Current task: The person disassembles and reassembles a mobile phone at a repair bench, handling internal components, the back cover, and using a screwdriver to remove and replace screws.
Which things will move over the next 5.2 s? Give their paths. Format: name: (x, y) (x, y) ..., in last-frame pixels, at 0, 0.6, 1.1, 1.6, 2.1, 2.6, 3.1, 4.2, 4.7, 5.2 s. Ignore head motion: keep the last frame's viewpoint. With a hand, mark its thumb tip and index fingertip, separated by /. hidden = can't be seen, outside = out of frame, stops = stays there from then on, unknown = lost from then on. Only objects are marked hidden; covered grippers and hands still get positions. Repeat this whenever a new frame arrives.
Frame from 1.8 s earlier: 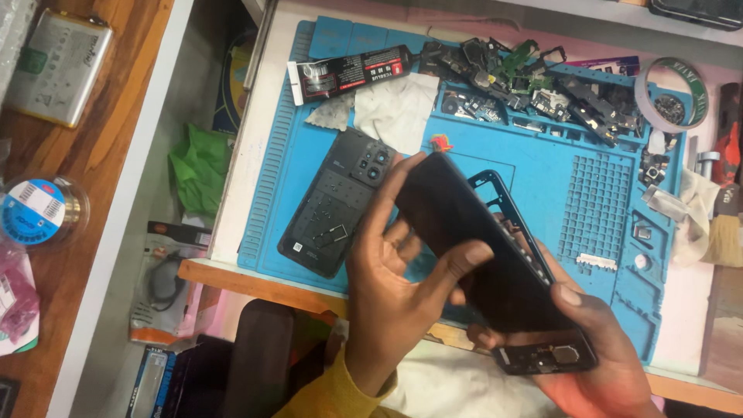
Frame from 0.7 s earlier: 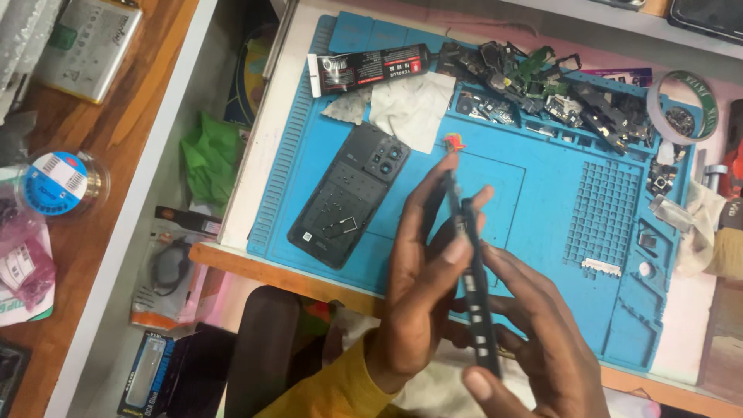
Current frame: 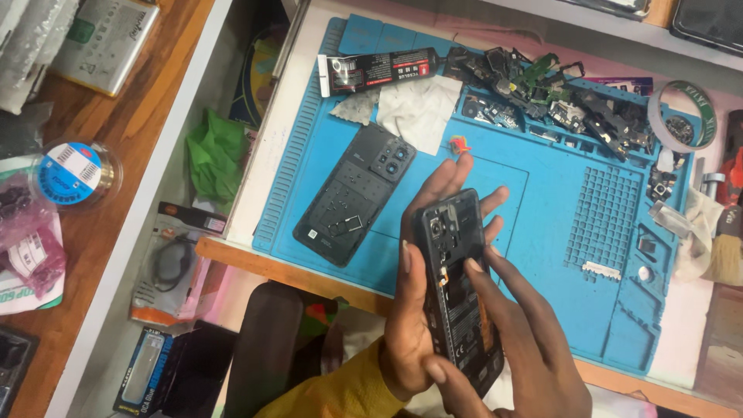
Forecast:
black smartphone without back cover: (460, 290) (416, 272) (409, 268) (411, 257) (519, 231) (520, 259) (522, 247) (491, 244) (527, 282) (525, 292)
left hand: (396, 244)/(446, 169) (411, 252)/(385, 140) (379, 227)/(375, 146) (365, 229)/(371, 148) (424, 222)/(434, 187) (419, 234)/(412, 210) (421, 234)/(414, 213) (435, 233)/(444, 217) (460, 258)/(484, 242) (460, 269)/(484, 252)
right hand: (425, 365)/(476, 273) (512, 326)/(483, 293) (476, 349)/(470, 290) (486, 328)/(464, 308) (615, 277)/(597, 263) (561, 285)/(550, 256) (591, 269)/(597, 226) (568, 265)/(558, 234) (581, 276)/(570, 240) (577, 292)/(562, 267)

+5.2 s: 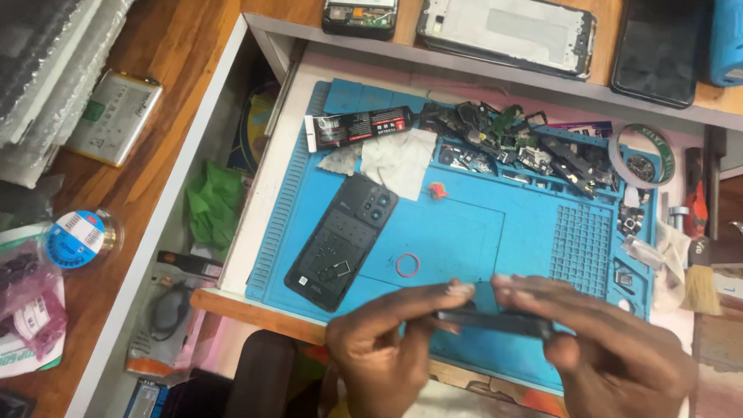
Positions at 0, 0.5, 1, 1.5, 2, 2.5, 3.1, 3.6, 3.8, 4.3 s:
black smartphone without back cover: (493, 319) (497, 322) (526, 325) (545, 357) (520, 297) (494, 289) (485, 291) (452, 298) (447, 303) (445, 299)
left hand: (434, 298)/(452, 283) (433, 311)/(457, 297) (468, 321)/(485, 300) (465, 330)/(499, 315) (492, 322)/(478, 288) (493, 311)/(478, 283) (471, 303)/(468, 281) (452, 312)/(432, 285) (450, 312)/(431, 291) (438, 310)/(421, 286)
right hand: (541, 318)/(528, 294) (545, 345)/(525, 319) (557, 346)/(535, 301) (552, 366)/(540, 342) (571, 309)/(566, 279) (546, 289)/(541, 271) (494, 287)/(489, 275) (475, 296)/(474, 276) (466, 298)/(462, 290) (459, 301)/(464, 279)

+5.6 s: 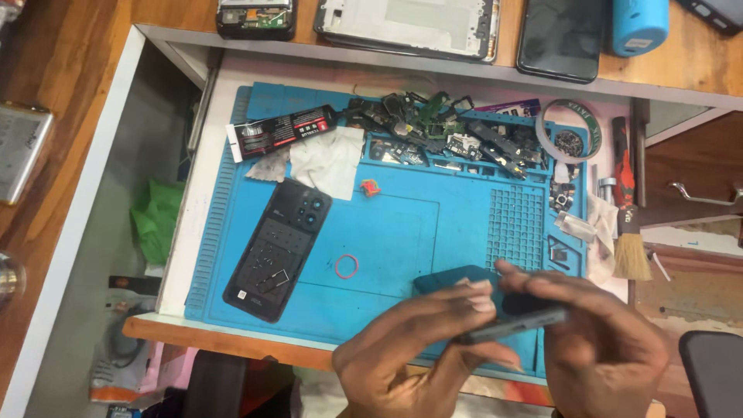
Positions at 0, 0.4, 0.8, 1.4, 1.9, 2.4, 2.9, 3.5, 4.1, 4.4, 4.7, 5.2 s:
black smartphone without back cover: (502, 311) (497, 313) (530, 313) (515, 308) (525, 261) (479, 294) (462, 301) (437, 303) (464, 306) (467, 323) (465, 335) (471, 341)
left hand: (506, 344)/(484, 307) (526, 362)/(509, 331) (487, 323)/(512, 314) (445, 298)/(481, 278) (482, 304)/(472, 267) (438, 310)/(440, 286) (452, 322)/(437, 302) (450, 320)/(430, 305) (451, 331)/(434, 312) (452, 351)/(434, 329) (436, 370)/(411, 339) (449, 394)/(420, 352)
right hand: (557, 324)/(541, 298) (568, 327)/(548, 322) (611, 313)/(567, 302) (532, 300)/(507, 275) (531, 266)/(535, 237) (527, 300)/(516, 272) (521, 307)/(507, 291) (490, 302)/(478, 286) (526, 310)/(515, 284) (540, 327)/(519, 298) (561, 348)/(549, 319) (574, 350)/(553, 323)

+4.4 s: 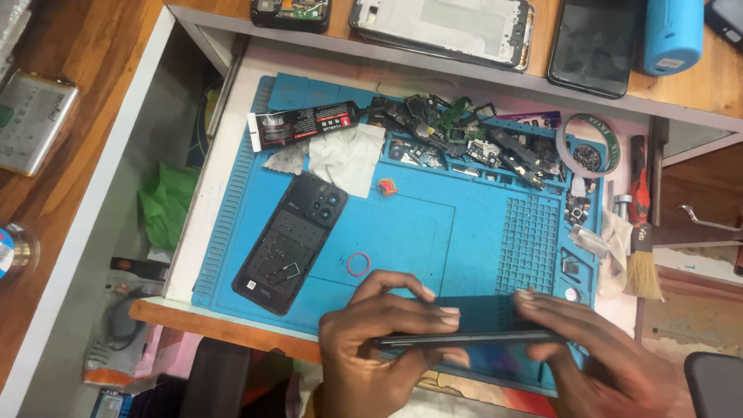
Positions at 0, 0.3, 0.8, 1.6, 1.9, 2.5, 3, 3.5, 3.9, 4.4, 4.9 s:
black smartphone without back cover: (476, 323) (475, 335) (481, 341) (473, 367) (471, 370) (461, 369) (453, 368) (495, 360) (476, 350) (492, 336) (480, 346)
left hand: (462, 350)/(445, 327) (447, 368)/(423, 336) (462, 392)/(434, 350) (355, 395)/(356, 385) (359, 408)/outside (301, 398)/outside (349, 404)/(344, 384) (404, 341)/(402, 321) (409, 313)/(408, 279) (465, 364)/(387, 306) (381, 373)/(361, 368)
right hand: (546, 331)/(527, 301) (569, 352)/(556, 323) (582, 355)/(560, 328) (605, 392)/(609, 373) outside/(615, 398) outside/(604, 417) (621, 417)/(569, 382) (606, 388)/(585, 379) (578, 405)/(576, 370) (589, 393)/(604, 335) (587, 391)/(600, 335)

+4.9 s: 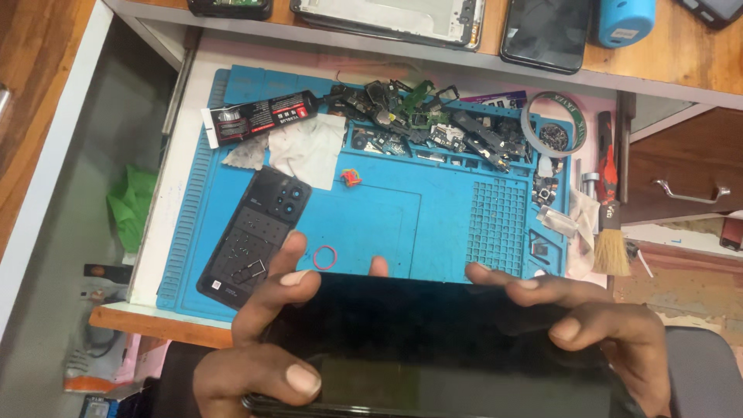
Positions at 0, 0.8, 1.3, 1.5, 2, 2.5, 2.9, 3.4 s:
black smartphone without back cover: (435, 346) (422, 343) (440, 305) (421, 303) (436, 303) (454, 326) (451, 328) (381, 302)
left hand: (326, 382)/(306, 378) (318, 362)/(290, 367) (376, 351)/(313, 359) (374, 344)/(284, 289) (370, 309)/(301, 221) (381, 293)/(344, 230) (383, 306)/(344, 272) (369, 250)/(363, 201)
right hand: (550, 387)/(564, 327) (536, 392)/(555, 336) (544, 304)/(536, 250) (566, 301)/(532, 260) (537, 365)/(527, 281) (531, 363)/(503, 324) (506, 335)/(484, 298) (486, 332)/(455, 294)

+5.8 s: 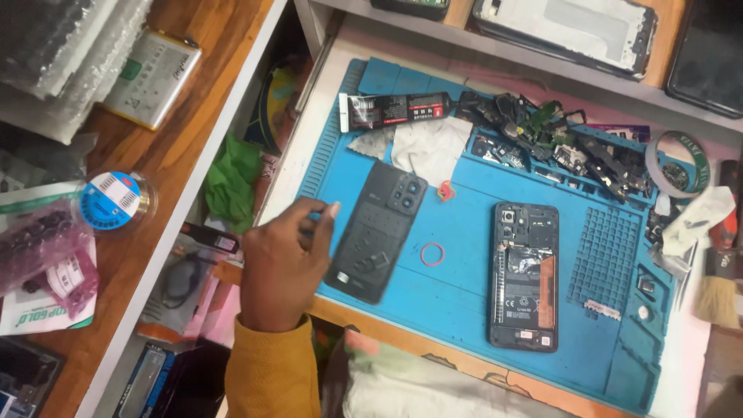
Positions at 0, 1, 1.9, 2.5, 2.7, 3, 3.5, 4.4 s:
black phone back cover: (376, 232) (392, 237) stops
silver precision screwdriver: hidden (440, 222) (444, 227) (556, 245) (566, 269) (549, 262) (557, 264) (567, 266)
left hand: (338, 208)/(331, 211) (359, 199)/(352, 212) (360, 208)/(355, 211) (473, 269)/(457, 237) (507, 297)/(484, 250) (502, 289)/(489, 259) (495, 285)/(492, 268) (490, 290)/(497, 260)
right hand: (678, 191)/(696, 152) (421, 233)/(437, 184) (417, 231)/(436, 213) (557, 249)/(579, 217) (566, 271)/(583, 244) (548, 270)/(563, 237) (551, 267)/(567, 236) (563, 270)/(589, 237)

